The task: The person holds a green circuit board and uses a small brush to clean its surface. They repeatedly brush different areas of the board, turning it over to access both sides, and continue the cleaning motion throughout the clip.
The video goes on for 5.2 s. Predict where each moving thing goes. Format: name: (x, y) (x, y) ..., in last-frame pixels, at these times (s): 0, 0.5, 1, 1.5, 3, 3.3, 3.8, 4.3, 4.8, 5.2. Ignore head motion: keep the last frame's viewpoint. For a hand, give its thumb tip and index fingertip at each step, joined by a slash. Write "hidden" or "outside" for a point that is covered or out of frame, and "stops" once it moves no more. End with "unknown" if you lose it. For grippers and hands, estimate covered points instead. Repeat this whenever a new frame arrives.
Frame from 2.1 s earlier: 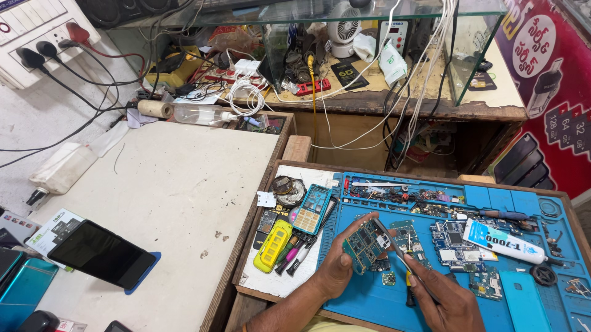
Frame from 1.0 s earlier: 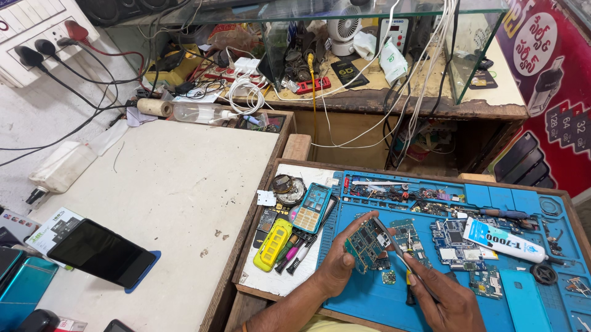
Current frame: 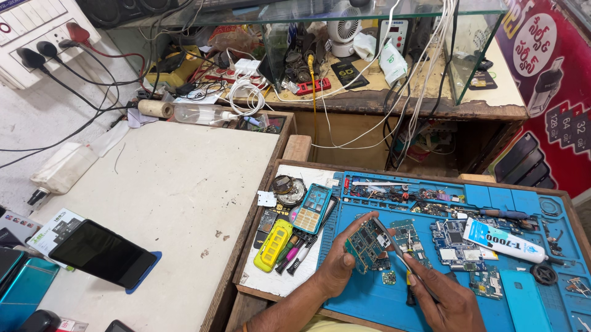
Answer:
green circuit board: (368, 245) (368, 246) (368, 245) (368, 246) (359, 230) (359, 228) (352, 224) stops
small dark cleaning brush: (400, 252) (400, 252) (400, 253) (400, 253) (387, 258) (387, 258) (384, 262) stops
left hand: (344, 260)/(377, 214) (344, 259)/(377, 214) (345, 259)/(376, 214) (344, 260)/(376, 214) (353, 253)/(354, 203) (359, 254)/(348, 201) (351, 247)/(339, 198) (350, 248)/(345, 200) stops
right hand: (412, 282)/(408, 252) (409, 280)/(408, 254) (409, 280)/(407, 251) (411, 281)/(408, 254) (403, 290)/(400, 261) (405, 292)/(400, 263) stops

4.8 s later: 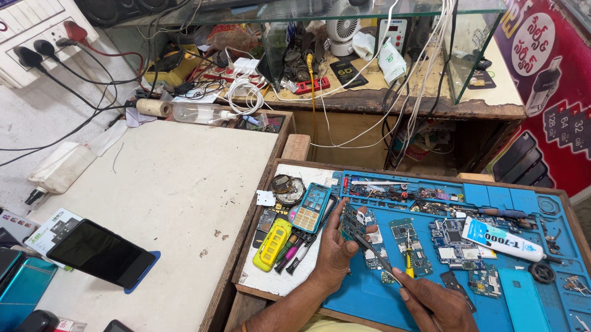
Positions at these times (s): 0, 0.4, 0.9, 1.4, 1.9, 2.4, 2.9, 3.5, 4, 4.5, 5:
green circuit board: (354, 225) (354, 226) (364, 246) (367, 246) (360, 230) (360, 234) (366, 241) (366, 248) (368, 249) (362, 240) (367, 245)
small dark cleaning brush: (383, 262) (383, 262) (395, 255) (393, 254) (385, 265) (385, 265) (391, 257) (399, 253) (394, 259) (387, 259) (397, 254)
left hand: (349, 248)/(346, 201) (350, 247)/(345, 201) (351, 270)/(369, 208) (353, 274)/(370, 210) (357, 260)/(350, 199) (352, 261)/(355, 202) (356, 270)/(363, 206) (348, 274)/(374, 211) (347, 272)/(374, 213) (346, 264)/(367, 206) (354, 269)/(372, 210)
right hand: (404, 294)/(398, 265) (405, 294)/(398, 265) (410, 283)/(407, 257) (409, 282)/(405, 255) (400, 294)/(396, 267) (404, 294)/(398, 271) (408, 288)/(403, 263) (411, 281)/(408, 255) (408, 288)/(405, 263) (402, 290)/(398, 262) (409, 282)/(406, 257)

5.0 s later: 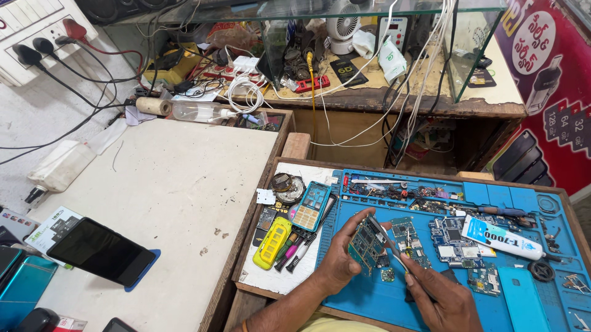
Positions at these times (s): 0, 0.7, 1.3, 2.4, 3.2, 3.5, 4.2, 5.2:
green circuit board: (367, 243) (357, 228) (365, 244) (366, 244) (366, 243) (364, 240) (374, 234) (388, 237)
small dark cleaning brush: (397, 253) (383, 260) (399, 251) (398, 251) (397, 253) (401, 248) (390, 258) (392, 256)
left hand: (354, 267)/(372, 209) (347, 253)/(353, 199) (351, 267)/(372, 210) (352, 266)/(371, 209) (353, 266)/(370, 208) (333, 257)/(371, 210) (334, 214)/(384, 223) (356, 222)/(379, 232)
right hand: (409, 281)/(406, 255) (403, 291)/(397, 267) (408, 278)/(408, 252) (410, 279)/(407, 253) (408, 282)/(405, 254) (413, 277)/(411, 251) (407, 292)/(402, 264) (411, 288)/(402, 262)

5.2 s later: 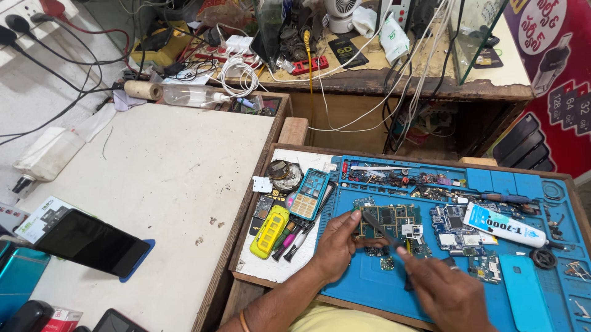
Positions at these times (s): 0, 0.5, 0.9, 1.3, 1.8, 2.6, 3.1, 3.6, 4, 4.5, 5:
green circuit board: (388, 224) (380, 220) (377, 216) (373, 214) (378, 217) (382, 216) (374, 210) (371, 206) (371, 204) (374, 208) (381, 214)
small dark cleaning brush: (392, 243) (411, 234) (402, 236) (408, 235) (407, 233) (399, 238) (406, 233) (408, 229) (390, 243) (390, 245) (391, 238)
left hand: (355, 209)/(379, 219) (344, 202)/(369, 215) (348, 205)/(365, 209) (347, 204)/(358, 202) (356, 209)/(369, 201) (346, 205)/(375, 201) (340, 203)/(367, 196) (340, 202)/(365, 197) (338, 201)/(365, 196) (344, 203)/(369, 201) (354, 210)/(377, 208)
right hand: (411, 274)/(403, 249) (425, 265)/(419, 238) (416, 270)/(410, 241) (418, 267)/(415, 238) (422, 265)/(416, 237) (413, 267)/(407, 239) (415, 262)/(411, 237) (423, 262)/(418, 234) (404, 276)/(397, 247) (406, 277)/(397, 247) (406, 271)/(399, 242)

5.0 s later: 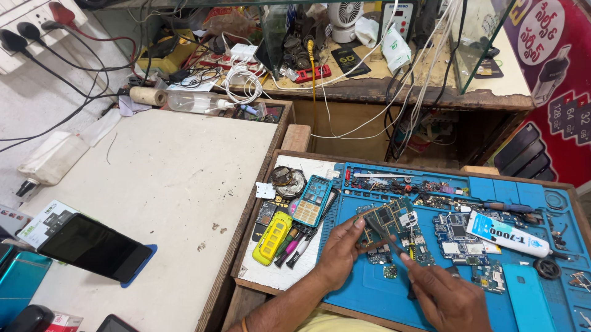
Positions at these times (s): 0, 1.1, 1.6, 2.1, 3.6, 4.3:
green circuit board: (386, 223) (387, 222) (364, 207) (388, 236) (377, 235) (376, 241)
small dark cleaning brush: (395, 248) (417, 240) (393, 252) (417, 237) (404, 246) (409, 248)
left hand: (359, 219)/(382, 218) (358, 217)/(386, 223) (368, 236)/(356, 195) (395, 278)/(378, 201) (389, 276)/(367, 195) (365, 262)/(387, 211)
right hand: (409, 282)/(403, 252) (426, 272)/(427, 244) (411, 284)/(404, 253) (430, 269)/(427, 242) (417, 273)/(416, 251) (422, 273)/(418, 252)

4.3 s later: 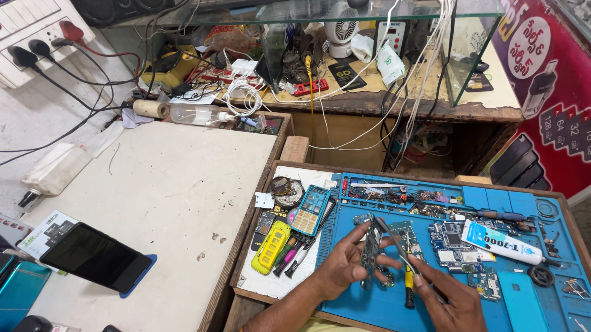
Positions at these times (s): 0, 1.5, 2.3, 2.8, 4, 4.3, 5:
green circuit board: (371, 249) (364, 237) (386, 242) (391, 248) (361, 216) (382, 233) (381, 241)
small dark cleaning brush: (404, 256) (389, 265) (399, 256) (422, 244) (387, 262) (415, 243) (416, 243)
left hand: (361, 270)/(382, 219) (368, 256)/(353, 202) (385, 275)/(389, 226) (383, 262)/(395, 243) (351, 223)/(363, 218) (369, 238)/(380, 233) (359, 231)/(373, 244)
right hand: (418, 281)/(414, 259) (407, 297)/(402, 270) (416, 290)/(410, 261) (433, 274)/(435, 249) (406, 297)/(396, 264) (426, 275)/(424, 249) (428, 275)/(427, 249)

